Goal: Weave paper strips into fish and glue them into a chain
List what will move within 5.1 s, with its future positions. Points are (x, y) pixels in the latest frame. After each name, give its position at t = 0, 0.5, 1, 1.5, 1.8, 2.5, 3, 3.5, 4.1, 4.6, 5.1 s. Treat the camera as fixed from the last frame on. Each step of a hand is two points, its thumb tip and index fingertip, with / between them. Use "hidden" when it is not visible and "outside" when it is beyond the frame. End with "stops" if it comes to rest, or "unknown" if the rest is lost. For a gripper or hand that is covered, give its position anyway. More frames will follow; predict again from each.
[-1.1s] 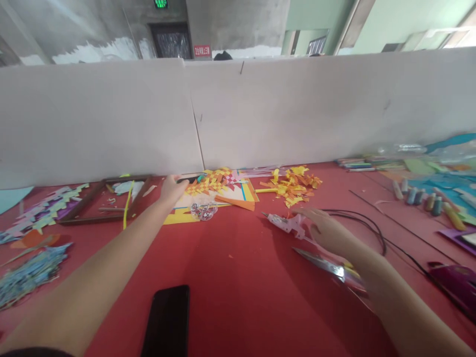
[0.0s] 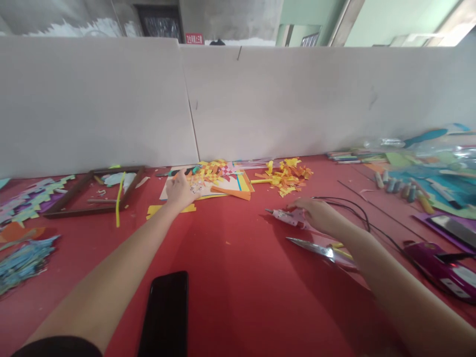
orange paper strip: hidden hidden hidden hidden hidden hidden hidden (221, 192) (236, 239) (243, 239) (251, 230)
orange paper strip: hidden hidden hidden hidden (226, 179) (216, 226) (217, 224) (214, 224) (227, 232) (230, 244) (237, 259)
orange paper strip: hidden hidden hidden hidden (226, 180) (213, 228) (214, 227) (211, 227) (219, 233) (222, 243) (223, 256)
left hand: (199, 195)/(187, 170) (211, 208)/(214, 208) (203, 213)/(209, 211) (207, 211)/(208, 208) (208, 205)/(206, 203) (222, 218)/(218, 214) (220, 217)/(216, 215) (218, 215)/(216, 216) (234, 228)/(229, 232) (235, 241)/(228, 239) (249, 259)/(242, 254)
right hand: (308, 212)/(289, 211) (265, 196)/(257, 196) unknown

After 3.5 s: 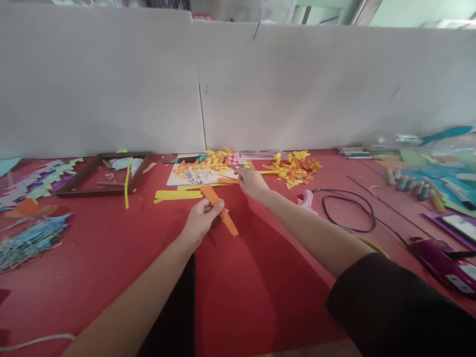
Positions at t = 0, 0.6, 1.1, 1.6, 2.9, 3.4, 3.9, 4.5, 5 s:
orange paper strip: (228, 180) (243, 225) (249, 225) (258, 217) (262, 212) (250, 220) (247, 225) (249, 226) (247, 221)
orange paper strip: (221, 210) (235, 217) (237, 229) (243, 243) stops
orange paper strip: (219, 211) (229, 216) (231, 227) (231, 243) stops
left hand: (226, 202)/(222, 203) (241, 214)/(236, 219) (242, 228)/(234, 226) (255, 245)/(248, 240) (239, 222)/(234, 229) (250, 232)/(248, 230) (246, 230)/(243, 225) (245, 226)/(239, 222) (247, 230)/(236, 212)
right hand: (237, 178)/(233, 176) (237, 218)/(244, 222) (247, 222)/(251, 222) (255, 216)/(259, 215) (264, 210)/(268, 209) (252, 230)/(248, 216) (254, 228)/(252, 224) (253, 224)/(256, 224) (254, 222)/(260, 220)

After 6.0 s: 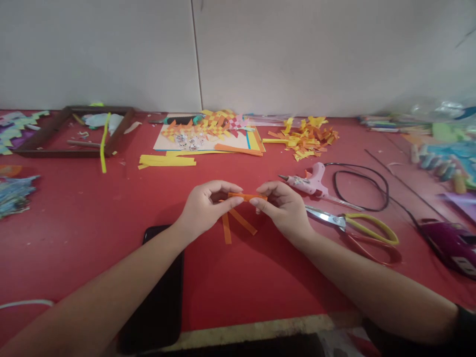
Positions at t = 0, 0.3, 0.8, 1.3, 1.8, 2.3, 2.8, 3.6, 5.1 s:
orange paper strip: (246, 196) (246, 191) (246, 192) (245, 191) (246, 191) (252, 188) (246, 188) stops
orange paper strip: (240, 218) (240, 218) (240, 218) (240, 218) (240, 218) (240, 218) (240, 218) (234, 203) (243, 202)
left hand: (243, 199)/(238, 193) (239, 193)/(233, 185) (239, 191)/(235, 185) (237, 189)/(232, 181) (237, 190)/(233, 185) (229, 183)/(228, 178) (216, 200)/(217, 197) (223, 193)/(223, 187) (247, 211)/(240, 198)
right hand: (251, 199)/(259, 194) (256, 196)/(256, 197) (257, 192)/(256, 197) (255, 192)/(258, 199) (258, 190)/(262, 196) (261, 186)/(268, 194) (260, 195)/(258, 191) (248, 218)/(252, 221) (245, 210)/(254, 200)

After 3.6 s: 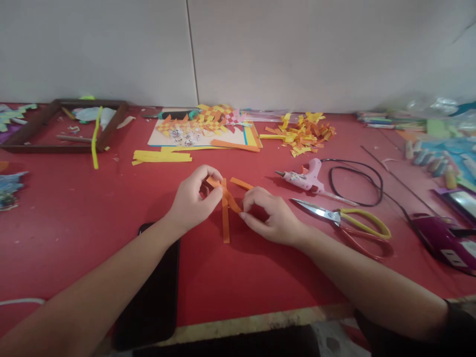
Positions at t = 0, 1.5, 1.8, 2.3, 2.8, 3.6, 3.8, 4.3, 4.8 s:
orange paper strip: (230, 198) (239, 198) (240, 200) (239, 189) (239, 186) (240, 188) (240, 187) (239, 185) (246, 186)
left hand: (219, 189)/(218, 182) (242, 206)/(236, 193) (237, 195)/(230, 194) (235, 188)/(227, 182) (232, 189)/(225, 174) (231, 187)/(222, 176) (230, 185)/(221, 177) (227, 182)/(216, 175) (221, 183)/(217, 177)
right hand: (244, 214)/(248, 216) (241, 205)/(250, 196) (241, 207)/(249, 192) (250, 192)/(259, 187) (251, 189)/(260, 185) (251, 191)/(260, 187) (252, 190)/(261, 186) (255, 187)/(266, 183) (258, 188)/(259, 188)

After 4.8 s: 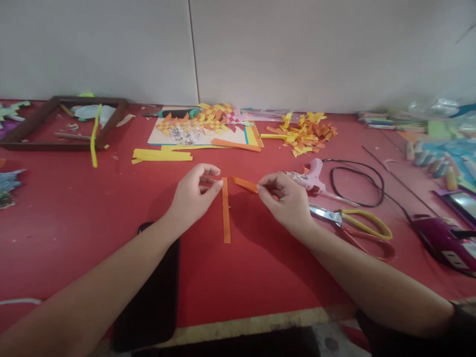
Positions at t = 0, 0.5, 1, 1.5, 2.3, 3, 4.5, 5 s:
orange paper strip: (226, 210) (224, 214) (221, 217) (220, 220) (220, 223) (234, 201) (238, 204) (244, 198)
left hand: (222, 182)/(218, 176) (216, 198)/(227, 181) (213, 190)/(217, 186) (211, 191)/(216, 188) (211, 202)/(214, 193) (226, 189)/(219, 188) (238, 193)/(236, 190) (239, 192)/(239, 190)
right hand: (260, 188)/(260, 188) (237, 207)/(233, 206) (228, 207)/(225, 207) (226, 195)/(225, 198) (233, 177)/(232, 181) unknown

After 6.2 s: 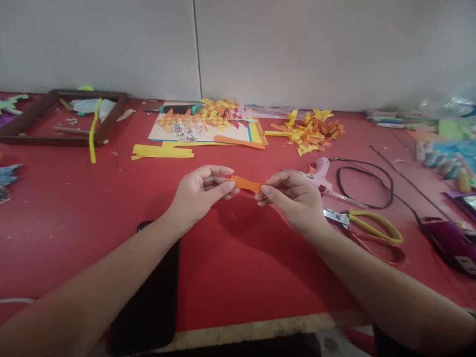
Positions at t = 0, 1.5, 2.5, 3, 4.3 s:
orange paper strip: (248, 185) (246, 186) (241, 179) stops
bunch of yellow paper strips: (163, 151) (163, 151) (165, 155) (167, 160) (175, 156)
left hand: (238, 183)/(230, 176) (213, 171)/(210, 168) (179, 158)/(179, 160) (179, 161)/(170, 160) (173, 155)/(180, 157)
right hand: (261, 187)/(269, 186) (260, 185)/(258, 186) (254, 193)/(246, 185) (262, 187)/(253, 186) (264, 187)/(257, 189)

